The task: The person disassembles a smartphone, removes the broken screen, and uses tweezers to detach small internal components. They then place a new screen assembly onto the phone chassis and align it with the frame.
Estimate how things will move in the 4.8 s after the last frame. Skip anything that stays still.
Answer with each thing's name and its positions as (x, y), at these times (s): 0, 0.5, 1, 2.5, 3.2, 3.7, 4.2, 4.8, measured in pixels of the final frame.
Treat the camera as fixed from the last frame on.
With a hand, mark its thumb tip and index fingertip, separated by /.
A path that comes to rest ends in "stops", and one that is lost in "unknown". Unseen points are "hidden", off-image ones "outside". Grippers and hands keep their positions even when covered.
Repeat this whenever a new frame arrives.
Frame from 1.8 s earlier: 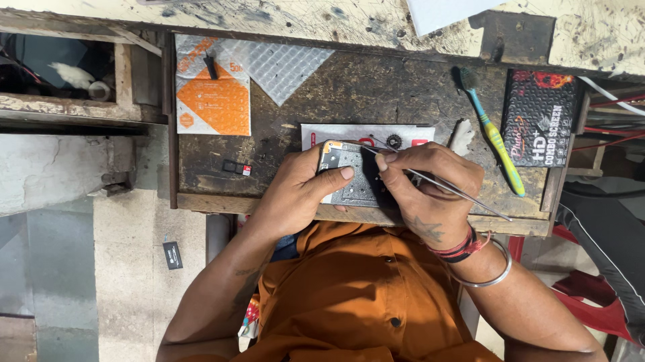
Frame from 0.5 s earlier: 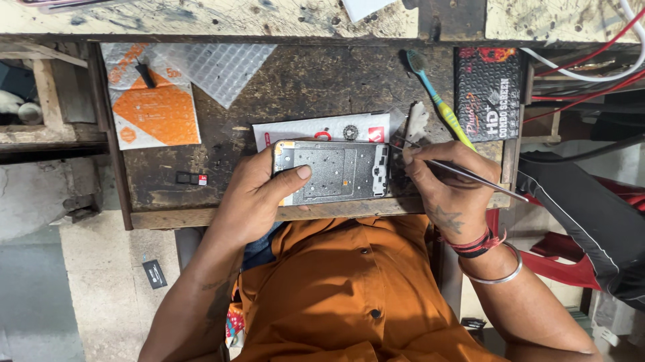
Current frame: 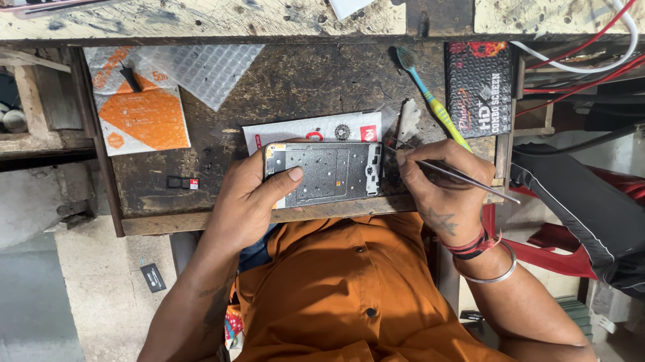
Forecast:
black smartphone chassis: (324, 172) (323, 173) (336, 169) (272, 155) (338, 147) (350, 148) stops
long metal tweezers: (451, 174) (450, 184) (462, 197) (426, 159) (500, 184) (410, 197) (375, 199) (368, 201)
left hand: (299, 170)/(306, 151) (299, 169)/(306, 150) (311, 170)/(312, 164) (249, 154)/(261, 127) (309, 178)/(319, 128) (328, 175)/(332, 128) (326, 183)/(333, 126) (321, 176)/(327, 127)
right hand: (402, 157)/(413, 158) (400, 172)/(409, 174) (414, 186)/(420, 186) (397, 144)/(423, 149) (453, 158)/(468, 157) (352, 179)/(360, 172) (321, 191)/(324, 181) (312, 186)/(317, 179)

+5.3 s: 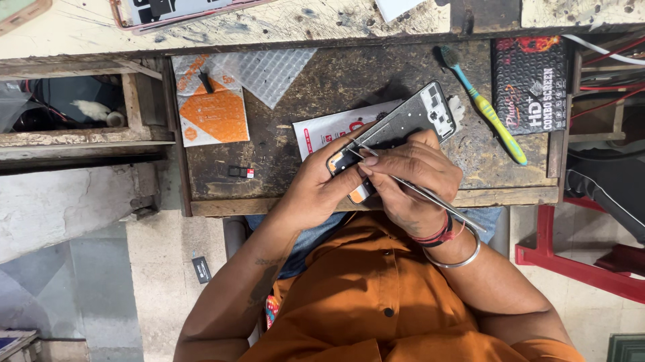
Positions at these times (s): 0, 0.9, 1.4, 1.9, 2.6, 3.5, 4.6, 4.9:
black smartphone chassis: (390, 141) (387, 139) (380, 137) (380, 136) (377, 129) (384, 132) (387, 140) (392, 159)
long metal tweezers: (417, 188) (429, 178) (453, 150) (477, 127) (389, 210) (396, 190) (479, 118) (451, 121)
left hand: (364, 170)/(369, 129) (361, 169)/(365, 128) (356, 171)/(364, 128) (354, 169)/(362, 128) (351, 168)/(352, 122) (352, 168)/(355, 122) (364, 184)/(369, 134) (395, 133)/(395, 127)
right hand: (361, 165)/(372, 160) (379, 155)/(383, 158) (405, 126)/(413, 132) (426, 107)/(432, 116) (346, 174)/(345, 182) (343, 191)/(340, 182) (426, 84)/(432, 80) (394, 112)/(403, 104)

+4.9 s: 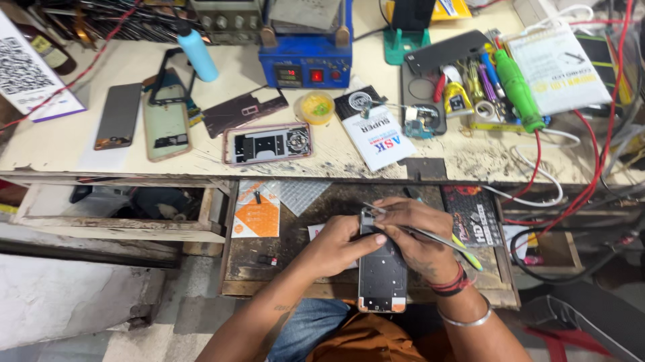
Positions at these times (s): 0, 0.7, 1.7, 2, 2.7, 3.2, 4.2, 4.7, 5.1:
black smartphone chassis: (382, 261) (377, 252) stops
long metal tweezers: (415, 228) (410, 238) (428, 239) (432, 237) (433, 243) (431, 236) (405, 238) (407, 240) (405, 244)
left hand: (382, 241)/(383, 237) (377, 230)/(381, 225) (374, 225)/(380, 220) (374, 226)/(379, 229) (373, 225)/(379, 223) (374, 226)/(380, 227) (371, 229)/(372, 233) (372, 231)/(371, 237) (372, 225)/(375, 227)
right hand: (379, 221)/(383, 216) (373, 225)/(380, 221) (385, 218)/(392, 216) (394, 214)/(403, 212) (397, 215)/(406, 214) (396, 214)/(403, 212) (364, 230)/(370, 225) (366, 236)/(369, 229) (366, 228)/(373, 225)

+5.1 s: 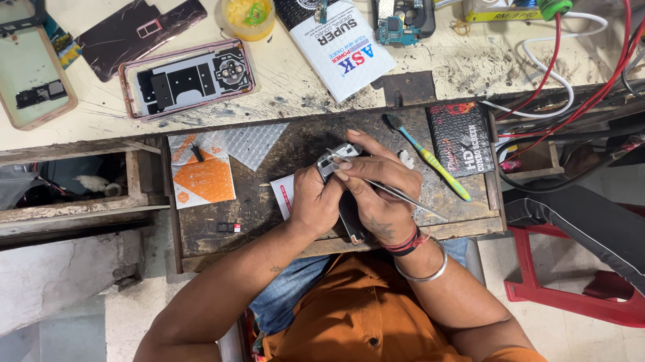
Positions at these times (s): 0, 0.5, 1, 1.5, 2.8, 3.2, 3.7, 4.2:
black smartphone chassis: (355, 193) (355, 186) (355, 178) (382, 189) (398, 193) (393, 184) (388, 178) (388, 176)
long metal tweezers: (387, 187) (413, 176) (406, 167) (418, 172) (447, 171) (430, 188) (414, 192) (403, 194)
left hand: (347, 167)/(350, 166) (348, 165)/(353, 162) (341, 159)/(347, 164) (350, 163)/(349, 144) (368, 184)/(374, 180) (361, 174)/(374, 161) (364, 178)/(369, 153) (362, 177)/(365, 156)
right hand: (340, 175)/(347, 170) (369, 150)/(378, 147) (381, 154)/(388, 150) (385, 170)/(389, 159) (393, 169)/(398, 159) (386, 180)/(389, 170) (367, 177)/(372, 173) (359, 179)/(363, 177)

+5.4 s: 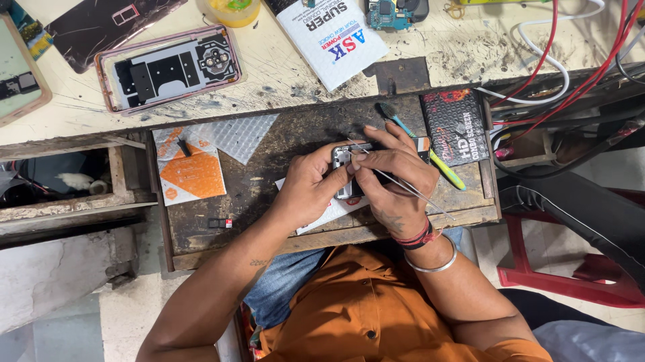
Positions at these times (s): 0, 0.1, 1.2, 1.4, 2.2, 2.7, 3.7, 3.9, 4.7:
long metal tweezers: (398, 180) (398, 180) (414, 179) (415, 178) (427, 177) (442, 175) (472, 169) (475, 170) (493, 170)
right hand: (358, 166)/(361, 162) (359, 166)/(362, 162) (370, 162)/(373, 159) (371, 158)/(376, 158) (382, 159)/(388, 158) (394, 155)/(401, 156) (422, 144)/(429, 143) (424, 145)/(431, 143) (439, 139)/(447, 139)

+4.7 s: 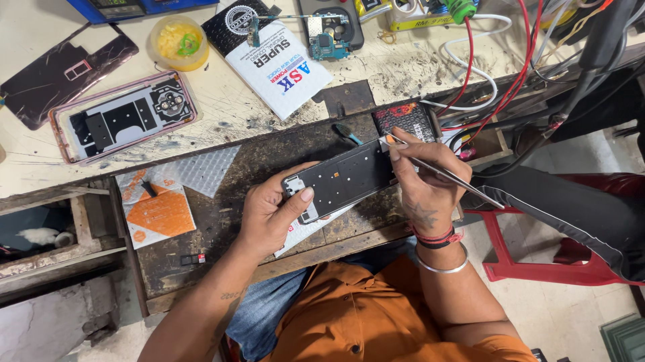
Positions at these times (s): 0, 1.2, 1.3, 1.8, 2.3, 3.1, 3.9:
black smartphone chassis: (345, 178) (343, 169) (343, 169) (340, 167) (347, 178) (346, 208) (339, 221)
long metal tweezers: (445, 174) (446, 173) (446, 173) (455, 175) (441, 160) (421, 168) (406, 172)
left hand: (311, 192)/(316, 167) (311, 194)/(311, 163) (310, 194)/(310, 164) (305, 191)/(303, 162) (316, 197)/(315, 173) (308, 180)/(301, 188) (327, 194)/(327, 166)
right hand: (394, 151)/(401, 150) (405, 133)/(418, 139) (406, 134)/(419, 139) (418, 142)/(431, 144) (393, 154)/(408, 140) (370, 167)/(383, 155) (363, 165)/(366, 159)

